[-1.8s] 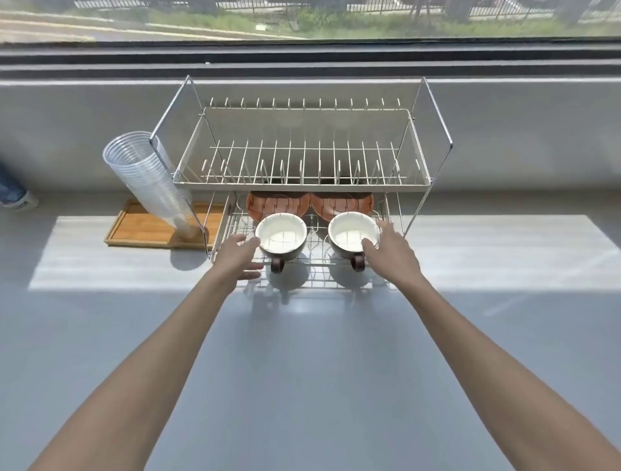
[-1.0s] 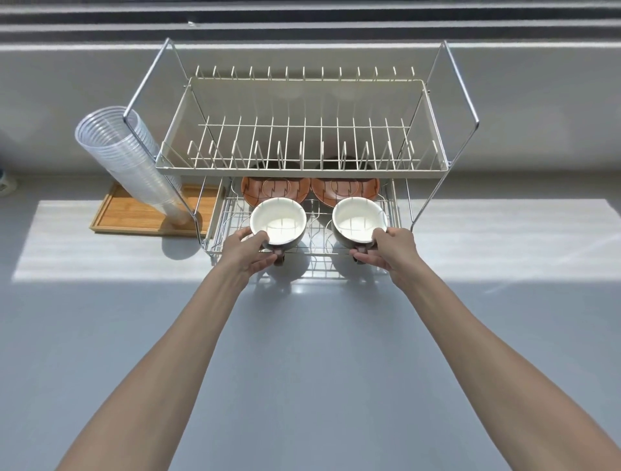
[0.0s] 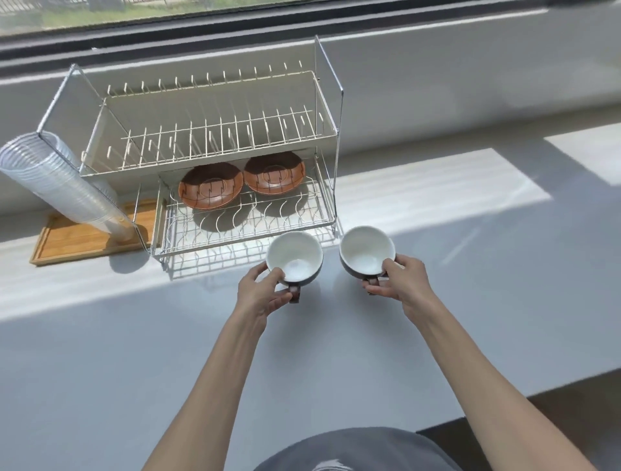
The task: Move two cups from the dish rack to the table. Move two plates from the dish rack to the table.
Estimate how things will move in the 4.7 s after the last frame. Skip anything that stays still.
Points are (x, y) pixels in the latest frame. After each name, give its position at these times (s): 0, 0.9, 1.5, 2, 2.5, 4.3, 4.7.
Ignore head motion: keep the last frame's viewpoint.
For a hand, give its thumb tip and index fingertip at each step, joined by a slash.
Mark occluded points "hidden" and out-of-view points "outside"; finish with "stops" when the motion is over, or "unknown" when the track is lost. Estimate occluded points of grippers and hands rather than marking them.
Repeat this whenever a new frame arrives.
brown cup with white interior: (294, 259) (358, 261) (358, 254) stops
brown cup with white interior: (367, 253) (424, 269) (422, 261) stops
left hand: (282, 277)/(273, 264) (346, 276)/(335, 262) (346, 271)/(334, 257) (339, 263)/(331, 254) (273, 259)/(271, 240) unknown
right hand: (386, 270)/(376, 263) (441, 290)/(436, 277) (439, 282)/(433, 269) (438, 264)/(444, 257) (338, 236)/(335, 221) unknown

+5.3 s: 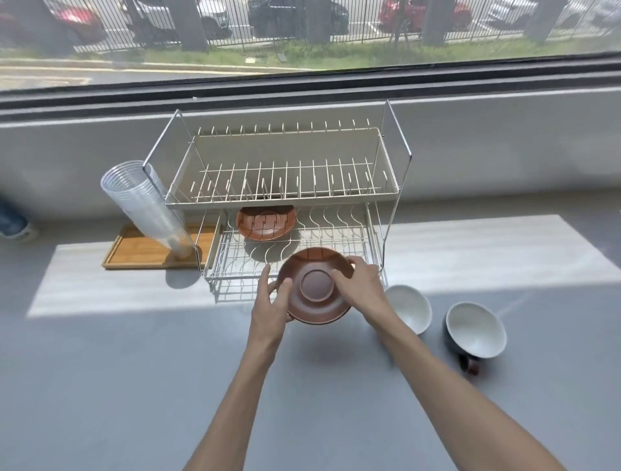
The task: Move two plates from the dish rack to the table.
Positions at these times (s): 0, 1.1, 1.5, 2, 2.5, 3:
brown saucer plate: (316, 286) (399, 416) (447, 426) (469, 432) (457, 433) (457, 433)
left hand: (288, 279)/(269, 262) (375, 390)/(355, 357) (424, 398)/(402, 364) (447, 402)/(426, 370) (439, 405)/(424, 378) (331, 366)/(327, 337)
right hand: (332, 272)/(346, 260) (426, 410)/(436, 395) (477, 422)/(486, 414) (499, 431)/(510, 423) (479, 419)/(497, 400) (375, 358)/(374, 335)

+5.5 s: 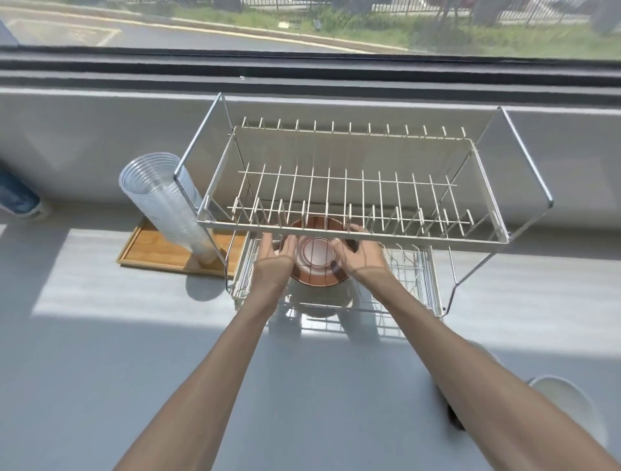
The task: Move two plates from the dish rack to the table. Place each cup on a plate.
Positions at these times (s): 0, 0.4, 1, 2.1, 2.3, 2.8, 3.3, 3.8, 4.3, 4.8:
brown cup with white interior: (568, 408) (568, 408) (568, 408) (568, 408) (568, 408) (568, 408) (568, 408) (565, 416) (590, 461) outside
brown saucer plate: (316, 252) (339, 311) (378, 438) outside (404, 468) stops
left hand: (299, 232)/(280, 230) (314, 302)/(296, 280) (341, 429)/(325, 394) (394, 459)/(377, 425) (398, 460)/(378, 425) (485, 462)/(461, 412) (587, 449)/(571, 397) (557, 412)/(560, 400) (571, 443)/(592, 448) outside

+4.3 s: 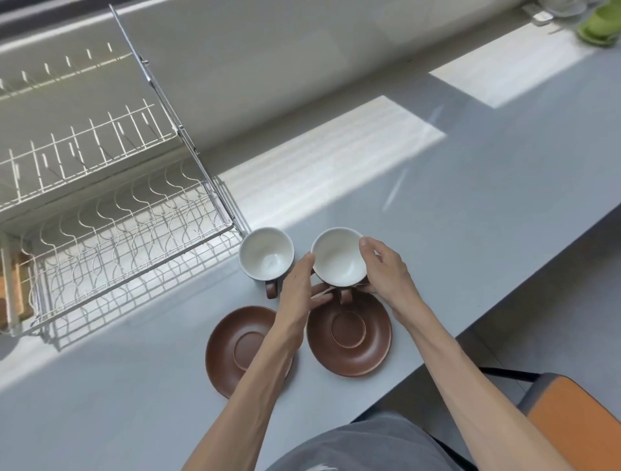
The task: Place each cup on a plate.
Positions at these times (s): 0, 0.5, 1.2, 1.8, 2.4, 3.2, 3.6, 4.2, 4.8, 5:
brown cup with white interior: (267, 255) (267, 255) (267, 255) (267, 255) (267, 255) (260, 260) (248, 290) (231, 358) (229, 368) (230, 367)
brown cup with white interior: (340, 258) (345, 313) (351, 325) stops
left hand: (315, 256)/(330, 250) (306, 303)/(325, 309) (315, 316)/(330, 317) (301, 325)/(299, 312) (244, 278)/(225, 250) (235, 246)/(242, 245) (216, 271)/(235, 269) (188, 342)/(219, 334) (203, 353)/(214, 335) (207, 361)/(215, 342)
right hand: (362, 238)/(355, 238) (371, 295)/(362, 291) (374, 311)/(369, 305) (355, 289)/(363, 276) (270, 266)/(278, 234) (272, 236)/(278, 237) (260, 261)/(269, 258) (248, 326)/(251, 316) (249, 336)/(246, 324) (254, 341)/(250, 330)

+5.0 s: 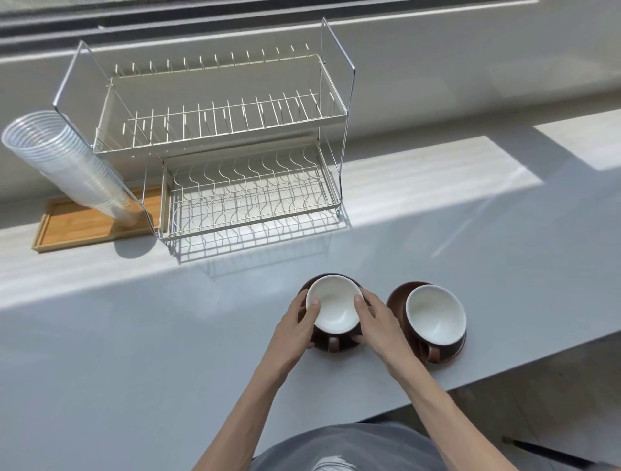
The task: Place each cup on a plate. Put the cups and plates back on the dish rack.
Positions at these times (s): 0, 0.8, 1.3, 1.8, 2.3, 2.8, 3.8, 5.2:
brown cup with white interior: (335, 306) (326, 297) (306, 259) (291, 185) (287, 169) stops
brown cup with white interior: (435, 317) (435, 317) (435, 317) (435, 317) (435, 317) (435, 317) (435, 317) (408, 312)
brown saucer plate: (423, 326) (423, 326) (423, 326) (423, 326) (423, 326) (423, 326) (423, 326) (399, 327)
brown saucer plate: (333, 319) (328, 313) (310, 278) (295, 206) (290, 187) (290, 184) stops
left hand: (318, 295)/(319, 286) (300, 284)/(307, 284) (279, 250)/(284, 248) (263, 180)/(270, 177) (262, 170)/(266, 173) (267, 165)/(263, 174) (341, 250)/(332, 229) (393, 299)/(381, 290)
right hand: (356, 294)/(347, 287) (351, 278)/(344, 290) (328, 236)/(324, 248) (313, 168)/(313, 181) (307, 150)/(301, 161) (314, 159)/(310, 170) (376, 240)/(384, 219) (436, 298)/(423, 303)

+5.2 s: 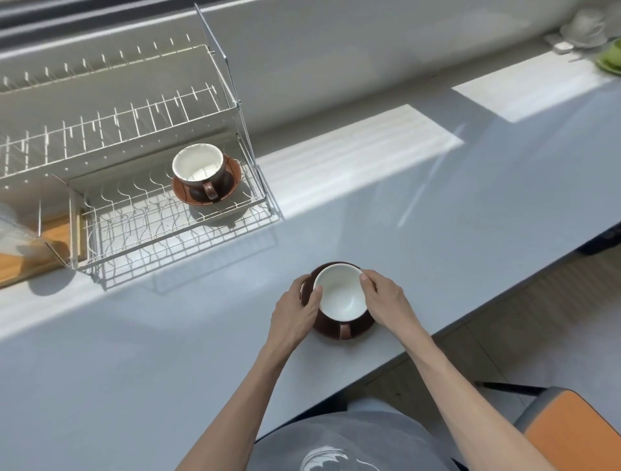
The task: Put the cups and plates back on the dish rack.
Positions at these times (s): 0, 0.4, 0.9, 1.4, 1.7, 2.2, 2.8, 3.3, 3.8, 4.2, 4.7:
brown cup with white interior: (342, 293) (293, 293) (209, 279) (140, 227) (124, 205) (119, 199) (112, 198) (108, 194) stops
brown saucer plate: (339, 309) (298, 306) (226, 294) (159, 246) (139, 222) (130, 216) (119, 213) (108, 198) stops
left hand: (321, 285)/(314, 277) (267, 288)/(263, 282) (173, 276)/(180, 277) (95, 221)/(112, 223) (84, 200)/(91, 198) (86, 198)/(97, 206) (88, 207)/(87, 205) (129, 211)/(125, 204) (165, 166)/(154, 163) (186, 171)/(181, 180) (180, 176)/(183, 183)
right hand: (365, 275)/(356, 282) (311, 269)/(305, 273) (221, 248)/(221, 256) (151, 196)/(156, 212) (138, 173)/(145, 181) (134, 172)/(141, 180) (130, 177)/(144, 179) (164, 188)/(169, 174) (200, 156)/(218, 148) (220, 159)/(229, 157) (211, 156)/(226, 146)

